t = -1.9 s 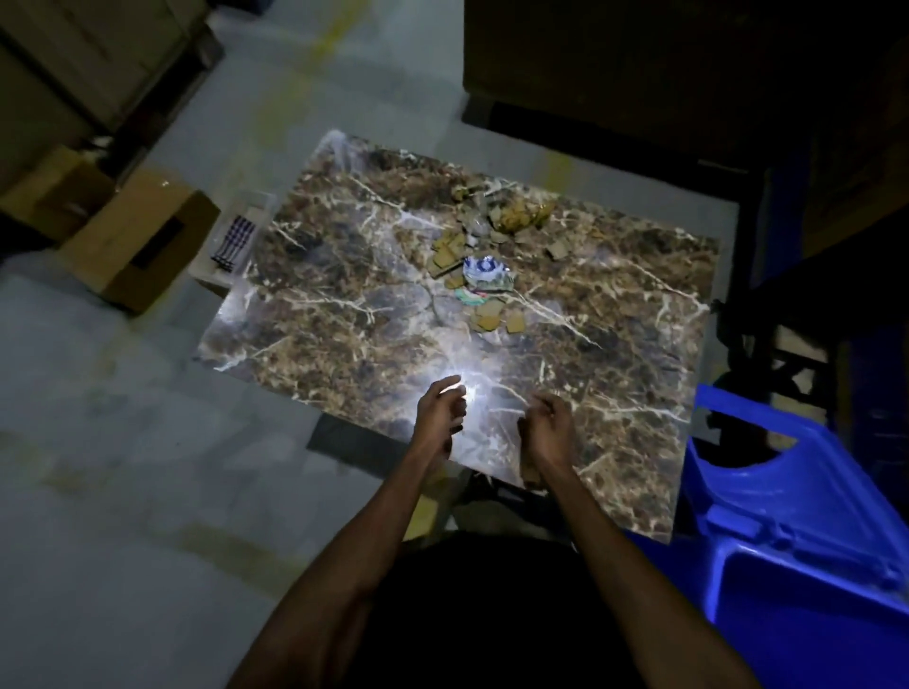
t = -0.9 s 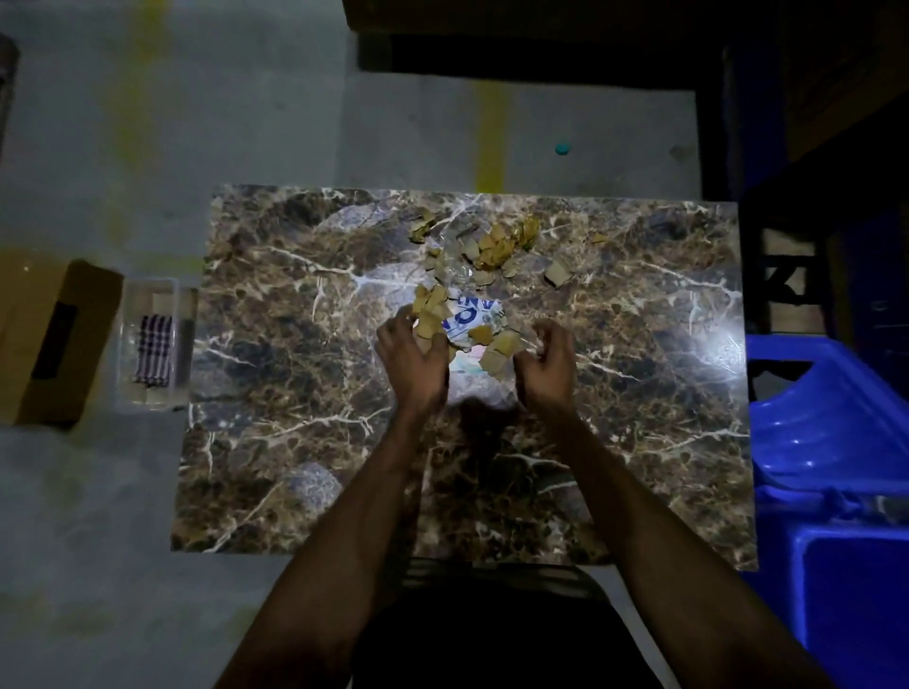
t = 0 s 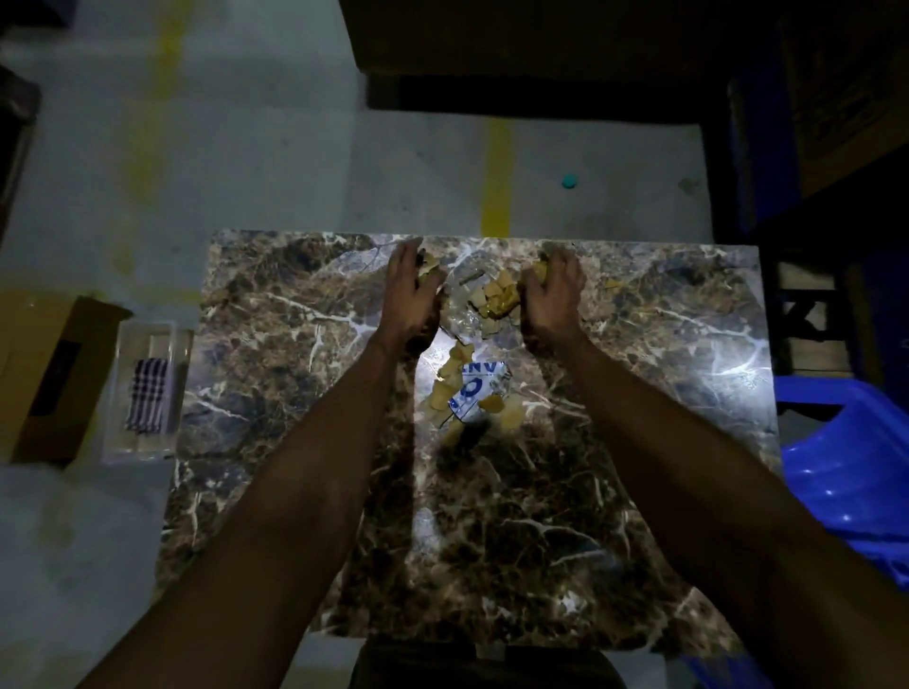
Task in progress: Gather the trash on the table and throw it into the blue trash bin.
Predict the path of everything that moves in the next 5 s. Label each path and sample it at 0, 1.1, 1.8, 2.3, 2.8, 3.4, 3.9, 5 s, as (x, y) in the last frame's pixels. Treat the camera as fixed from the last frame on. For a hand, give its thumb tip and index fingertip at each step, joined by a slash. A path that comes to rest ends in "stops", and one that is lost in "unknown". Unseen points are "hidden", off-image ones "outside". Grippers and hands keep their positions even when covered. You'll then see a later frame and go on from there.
crumpled wrappers and paper scraps: (480, 315) (490, 392) (482, 387) (481, 378) (522, 353) (738, 497) (898, 617) (799, 676)
left hand: (444, 269)/(424, 245) (489, 308)/(485, 283) (480, 388)/(480, 371) (488, 399)/(496, 377) (553, 435)/(564, 404) outside/(894, 676) outside outside
right hand: (528, 268)/(541, 254) (565, 318)/(569, 295) (491, 393)/(492, 375) (491, 401)/(490, 377) (577, 459)/(561, 426) outside/(892, 686) outside outside

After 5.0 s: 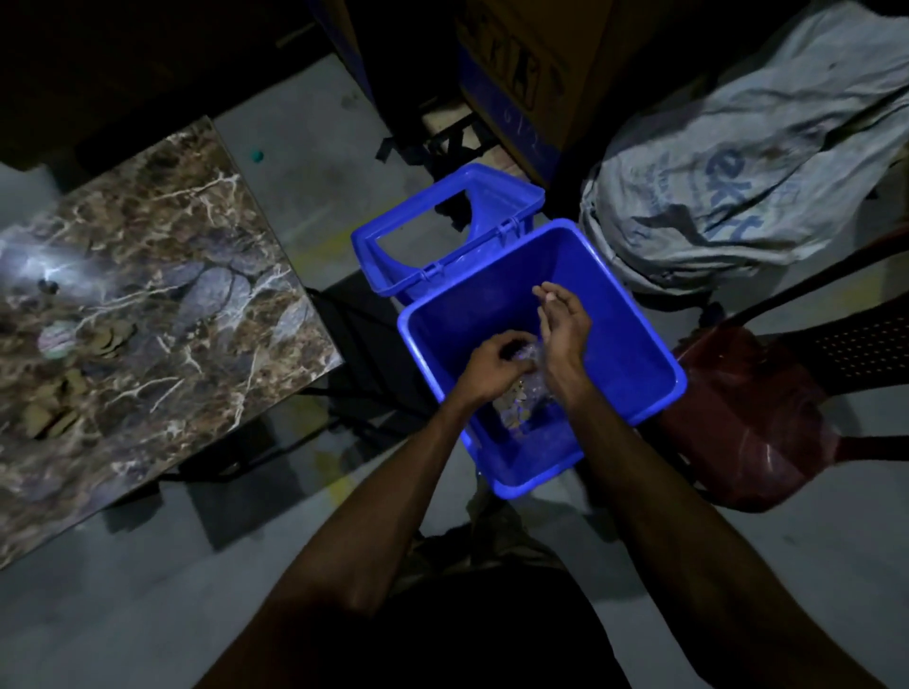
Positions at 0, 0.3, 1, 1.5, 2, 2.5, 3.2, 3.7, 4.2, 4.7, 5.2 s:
brown cardboard scraps: (60, 398) (60, 398) (60, 398) (60, 398) (60, 398) (84, 389) (121, 368) (108, 363) (62, 423) (62, 463) (80, 382)
left hand: (530, 369)/(533, 347) (481, 361)/(494, 336) (315, 490)/(304, 465) (121, 534)/(116, 523) (38, 472)/(35, 463) (69, 404)/(13, 399) (94, 367)/(81, 353) (73, 365)/(69, 364) outside outside (17, 386)/(2, 387)
right hand: (539, 307)/(537, 296) (555, 300)/(543, 291) (337, 473)/(332, 456) (184, 504)/(161, 498) (92, 426)/(72, 420) (88, 339)/(116, 312) (72, 363)/(72, 369) (84, 355)/(91, 360) (190, 357)/(198, 337) (109, 428)/(99, 408) (90, 348)/(98, 325)

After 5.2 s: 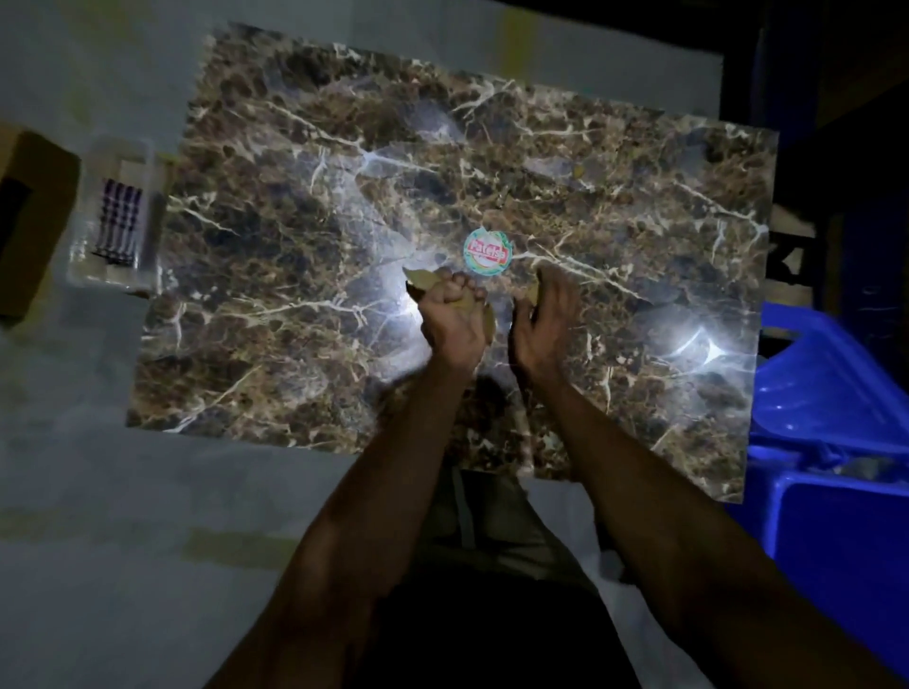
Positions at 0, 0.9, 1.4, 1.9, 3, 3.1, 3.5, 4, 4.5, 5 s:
brown cardboard scraps: (454, 296) (490, 303) (528, 335) (744, 479) outside (812, 596) (812, 596) hidden hidden hidden
left hand: (463, 297)/(452, 287) (481, 302)/(485, 282) (533, 335)/(545, 312) (815, 557)/(828, 524) outside outside (900, 628)/(885, 597) outside outside outside
right hand: (528, 295)/(544, 274) (499, 306)/(494, 299) (541, 336)/(534, 322) unknown

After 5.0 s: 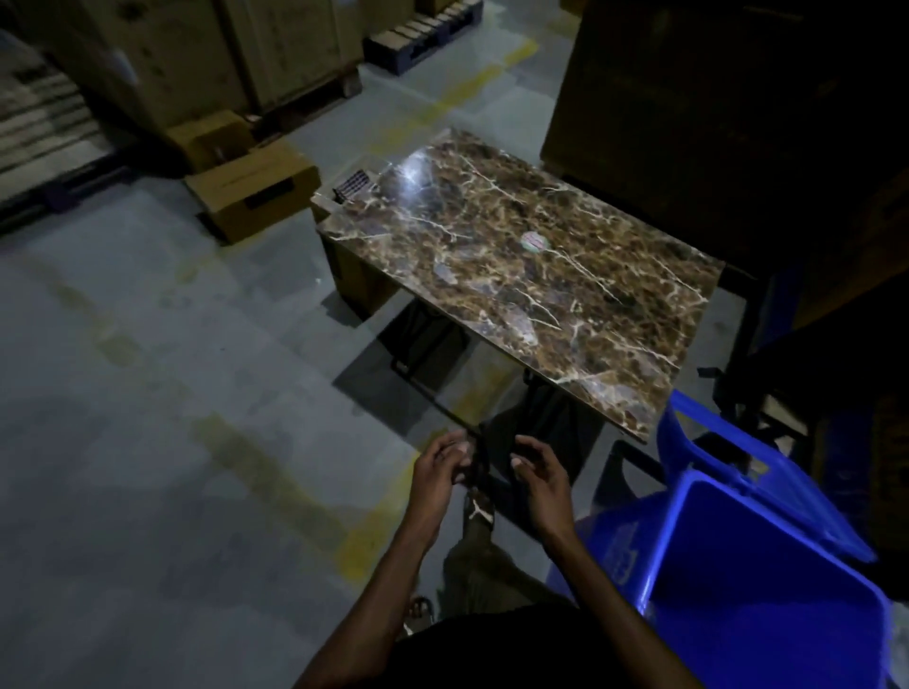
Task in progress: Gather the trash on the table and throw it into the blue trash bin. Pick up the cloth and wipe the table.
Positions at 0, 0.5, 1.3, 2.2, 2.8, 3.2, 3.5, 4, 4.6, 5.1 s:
purple checked cloth: (352, 185) (352, 185) (352, 185) (352, 185) (357, 179) (351, 191) (359, 155) (352, 17) outside outside
left hand: (460, 449)/(467, 440) (430, 333)/(429, 327) (293, 212)/(296, 206) (288, 149)/(292, 155) (349, 178)/(364, 176) (359, 179)/(362, 179) (353, 151)/(353, 149) (337, 28)/(356, 22) outside outside
right hand: (516, 468)/(515, 448) (476, 323)/(472, 313) (329, 216)/(326, 210) (299, 155)/(306, 147) (321, 180)/(344, 182) (327, 185)/(350, 185) (327, 154)/(355, 157) (336, 27)/(357, 19) outside outside

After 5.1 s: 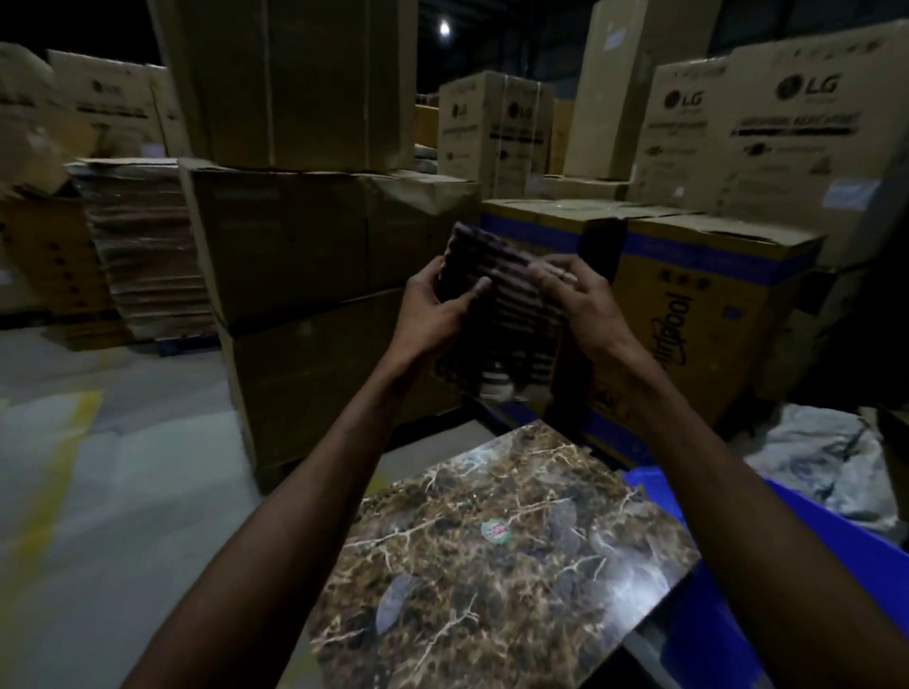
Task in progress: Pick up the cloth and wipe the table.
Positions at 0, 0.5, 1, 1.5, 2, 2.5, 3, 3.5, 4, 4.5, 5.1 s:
purple checked cloth: (500, 313) (469, 335) (441, 452) (426, 671) outside outside outside outside outside outside outside
left hand: (484, 287)/(477, 269) (449, 333)/(439, 313) (423, 455)/(418, 450) (406, 682)/(390, 682) outside outside outside outside outside outside outside
right hand: (535, 272)/(530, 267) (493, 318)/(485, 309) (455, 429)/(443, 414) (444, 641)/(443, 624) outside outside outside outside outside outside outside

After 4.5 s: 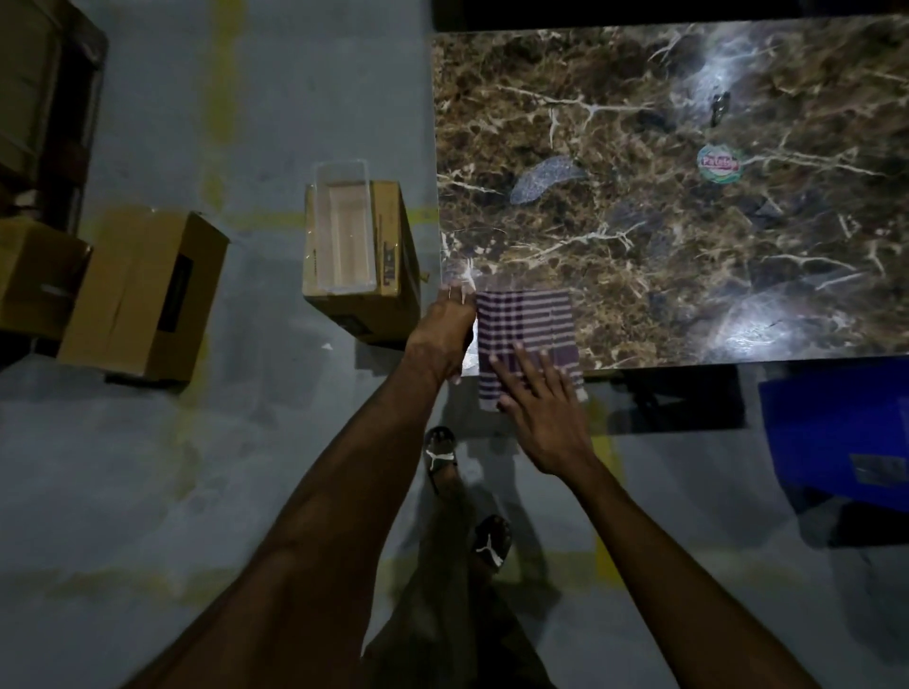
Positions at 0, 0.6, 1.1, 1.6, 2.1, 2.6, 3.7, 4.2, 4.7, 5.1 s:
purple checked cloth: (528, 347) (547, 327) (515, 313) (513, 326) (542, 325) (551, 314) (516, 302) (510, 296) (503, 288) (485, 236)
left hand: (457, 388)/(467, 285) (452, 385)/(468, 286) (462, 366)/(469, 286) (460, 372)/(472, 286) (453, 383)/(466, 283) (453, 383)/(464, 286) (456, 376)/(467, 286) (456, 361)/(440, 264) (452, 352)/(445, 263) (459, 349)/(440, 261)
right hand: (506, 397)/(503, 357) (508, 371)/(519, 332) (479, 360)/(482, 321) (489, 376)/(483, 335) (516, 367)/(512, 332) (525, 354)/(521, 320) (488, 341)/(486, 307) (485, 333)/(492, 296) (486, 332)/(480, 298) (475, 283)/(463, 248)

